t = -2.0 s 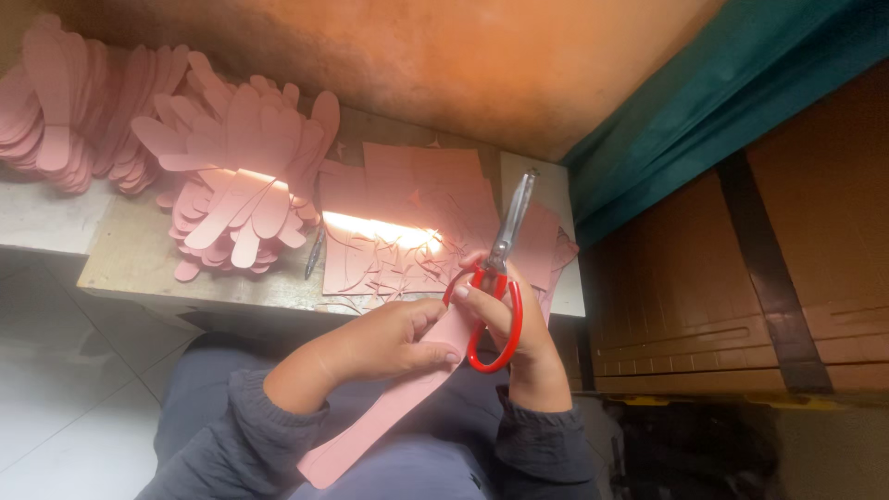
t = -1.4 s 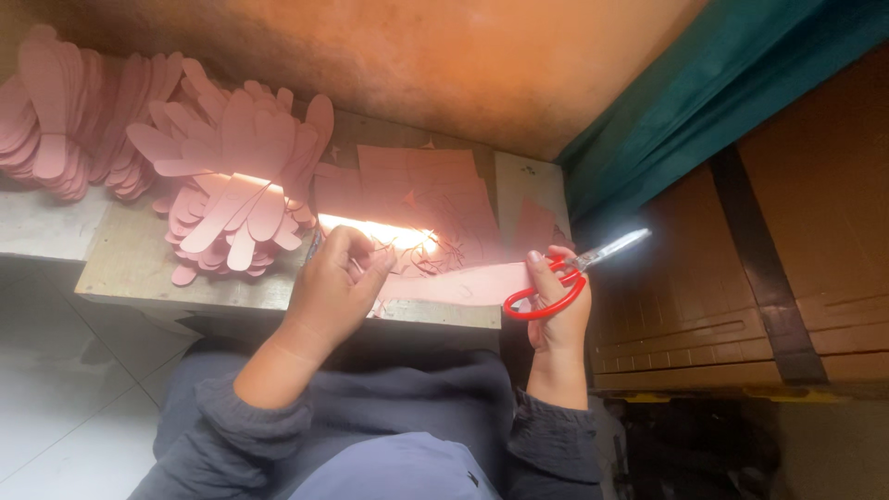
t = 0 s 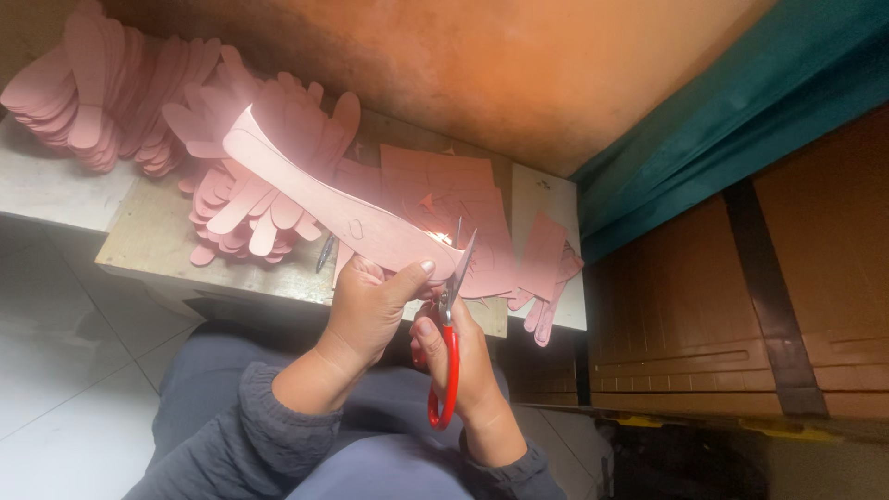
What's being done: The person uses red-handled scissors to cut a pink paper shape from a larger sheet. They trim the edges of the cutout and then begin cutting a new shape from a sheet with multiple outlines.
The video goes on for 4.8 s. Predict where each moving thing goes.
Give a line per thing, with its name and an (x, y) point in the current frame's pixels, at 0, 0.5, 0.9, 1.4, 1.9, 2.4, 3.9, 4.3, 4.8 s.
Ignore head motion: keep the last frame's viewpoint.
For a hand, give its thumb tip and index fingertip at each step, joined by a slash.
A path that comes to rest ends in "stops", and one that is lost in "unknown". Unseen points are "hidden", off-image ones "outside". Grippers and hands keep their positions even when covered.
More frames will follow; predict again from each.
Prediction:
red-handled scissors: (446, 322) (448, 321) (453, 325) (458, 331) (450, 334) (452, 339) (443, 335) (465, 320) (451, 334)
pink insole-shaped paper cutout: (340, 211) (338, 209) (352, 207) (354, 203) (362, 201) (379, 202) (381, 218) (403, 230) (389, 265)
left hand: (425, 263)/(429, 249) (422, 263)/(430, 252) (427, 274)/(438, 262) (427, 276)/(435, 268) (419, 278)/(427, 268) (423, 289)/(435, 279) (411, 274)/(416, 252) (418, 295)/(430, 275) (384, 233)/(399, 238)
right hand: (420, 320)/(419, 297) (428, 315)/(421, 307) (431, 328)/(425, 301) (435, 332)/(433, 327) (427, 336)/(430, 338) (428, 339)/(422, 331) (425, 326)/(421, 344) (434, 325)/(442, 302) (416, 347)/(423, 321)

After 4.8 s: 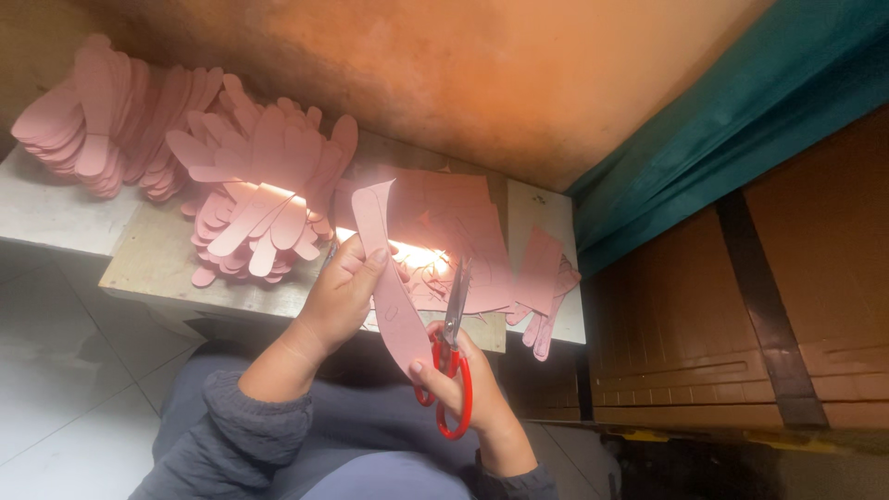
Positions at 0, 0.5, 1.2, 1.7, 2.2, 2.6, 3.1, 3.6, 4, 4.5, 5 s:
red-handled scissors: (450, 350) (459, 353) (447, 378) (440, 378) (440, 378) (439, 377) (443, 376) (438, 375) (442, 374) stops
pink insole-shaped paper cutout: (388, 282) (393, 278) (407, 274) (397, 267) (396, 268) (396, 267) (412, 274) (408, 276) (407, 280) (422, 293) (415, 291)
left hand: (381, 251)/(397, 255) (390, 264)/(404, 261) (403, 281)/(409, 264) (395, 274)/(394, 263) (393, 275)/(392, 264) (392, 273)/(390, 263) (408, 283)/(402, 277) (402, 281)/(399, 275) (402, 280)/(408, 275) (414, 291)/(421, 268) (407, 292)/(415, 268)
right hand: (415, 364)/(422, 338) (419, 368)/(427, 342) (412, 391)/(409, 346) (407, 391)/(410, 368) (412, 375)/(418, 389) (416, 371)/(425, 394) (424, 368)/(412, 379) (422, 353)/(408, 384) (419, 373)/(416, 389) (419, 369)/(411, 359) (427, 369)/(411, 369)

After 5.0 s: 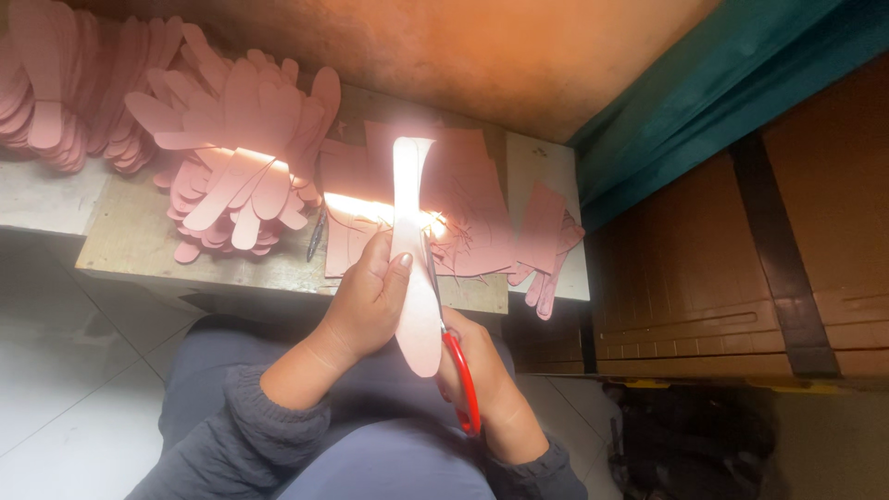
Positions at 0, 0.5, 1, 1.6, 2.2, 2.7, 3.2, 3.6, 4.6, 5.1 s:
red-handled scissors: (450, 340) (444, 340) (446, 342) (462, 375) (452, 424) (456, 423) (418, 266) (411, 264) (429, 259) (428, 257)
pink insole-shaped paper cutout: (413, 257) (416, 272) (412, 270) (412, 288) (417, 296) (420, 299) (415, 314) (413, 313) (423, 331) (425, 334)
left hand: (405, 258)/(411, 232) (408, 272)/(420, 247) (407, 268)/(415, 266) (399, 255)/(406, 256) (405, 263)/(413, 264) (407, 268)/(414, 270) (394, 255)/(403, 257) (391, 254)/(399, 259) (410, 266)/(415, 280) (408, 273)/(422, 280)
right hand: (430, 334)/(413, 335) (414, 334)/(409, 311) (417, 330)/(406, 314) (414, 344)/(403, 330) (408, 339)/(403, 306) (412, 334)/(405, 317) (408, 342)/(396, 319) (404, 345)/(395, 330) (415, 327)/(401, 317) (412, 333)/(405, 316)

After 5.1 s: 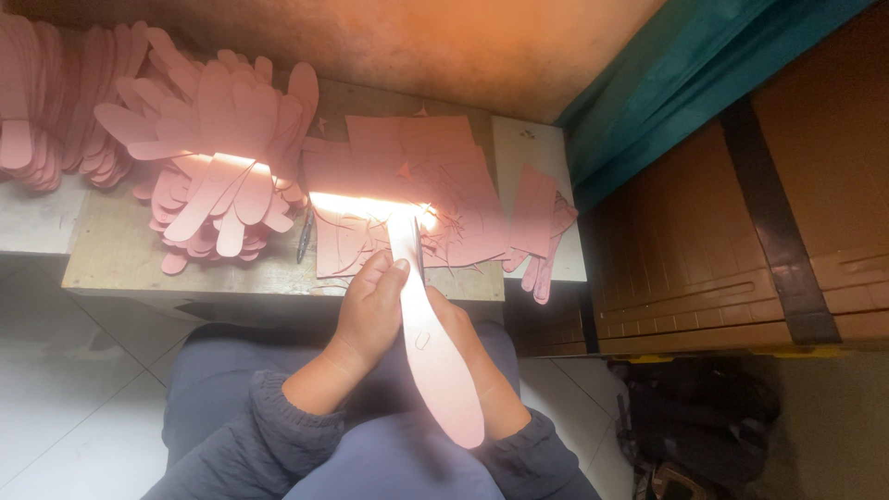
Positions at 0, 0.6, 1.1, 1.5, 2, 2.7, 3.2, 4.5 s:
red-handled scissors: (420, 250) (414, 258) (416, 257) (431, 258) (435, 302) (439, 238) (451, 249) (472, 245)
pink insole-shaped paper cutout: (424, 326) (433, 344) (440, 347) (451, 360) (438, 360) (427, 306) (402, 327) (371, 304)
left hand: (402, 267)/(417, 273) (394, 253)/(400, 269) (397, 258)/(407, 264) (413, 265)/(422, 277) (404, 264)/(416, 277) (411, 181)/(431, 185) (417, 190)/(431, 204) (430, 193)/(444, 200)
right hand: (408, 328)/(400, 311) (406, 333)/(398, 320) (407, 318)/(401, 298) (414, 316)/(415, 306) (415, 321)/(413, 312) (422, 247)/(410, 212) (434, 272)/(423, 249) (464, 258)/(451, 246)

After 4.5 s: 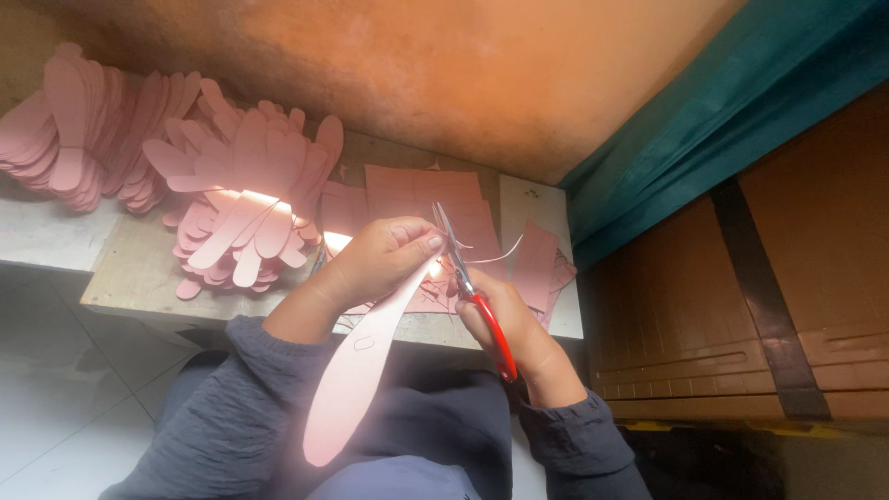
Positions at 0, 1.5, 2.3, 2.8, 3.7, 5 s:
red-handled scissors: (472, 294) (482, 304) (471, 308) (475, 307) (457, 305) (478, 297)
pink sheet with traced outlines: (403, 215) (403, 215) (403, 215) (403, 215) (403, 215) (409, 243)
pile of pink paper scraps: (433, 283) (433, 283) (432, 264) (464, 248) stops
left hand: (436, 242)/(449, 249) (361, 303)/(321, 243) (411, 267)/(364, 246) (450, 272)/(456, 241) (407, 289)/(377, 241) (409, 266)/(384, 258)
right hand: (463, 306)/(452, 293) (471, 293)/(465, 281) (463, 290)/(455, 286) (464, 286)/(461, 295) (449, 285)/(445, 279) (465, 277)/(458, 282)

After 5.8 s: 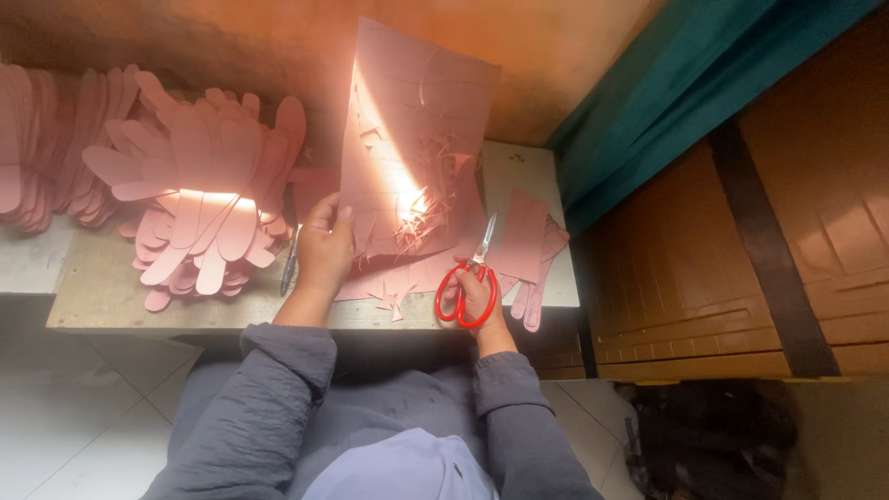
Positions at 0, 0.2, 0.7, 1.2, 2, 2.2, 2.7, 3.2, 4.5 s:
red-handled scissors: (471, 281) (471, 279) (469, 278) (469, 278) (470, 279) (474, 279) (494, 265) (487, 290) (511, 297)
pink sheet with traced outlines: (414, 146) (411, 139) (404, 125) (396, 155) (312, 113) (284, 90) (224, 83) (424, 156) (469, 205)
pink paper sheet: (403, 275) (403, 275) (403, 275) (403, 275) (403, 275) (403, 275) (403, 275) (403, 275) (340, 248)
pile of pink paper scraps: (428, 208) (421, 225) (412, 238) (412, 238) (412, 238) (412, 238) (412, 238) hidden (376, 259)
left hand: (354, 198)/(353, 182) (349, 195)/(344, 175) (339, 197)/(341, 180) (326, 210)/(334, 190) (285, 195)/(287, 190) (276, 186)/(272, 181) (220, 174)/(213, 155) (384, 239)/(388, 223) (320, 260)/(316, 250)
right hand: (458, 263)/(452, 251) (457, 264)/(452, 251) (456, 264)/(451, 251) (456, 263)/(452, 250) (458, 264)/(455, 250) (464, 261)/(463, 246) (475, 248)/(488, 238) (470, 234)/(476, 214) (502, 258)/(510, 239)

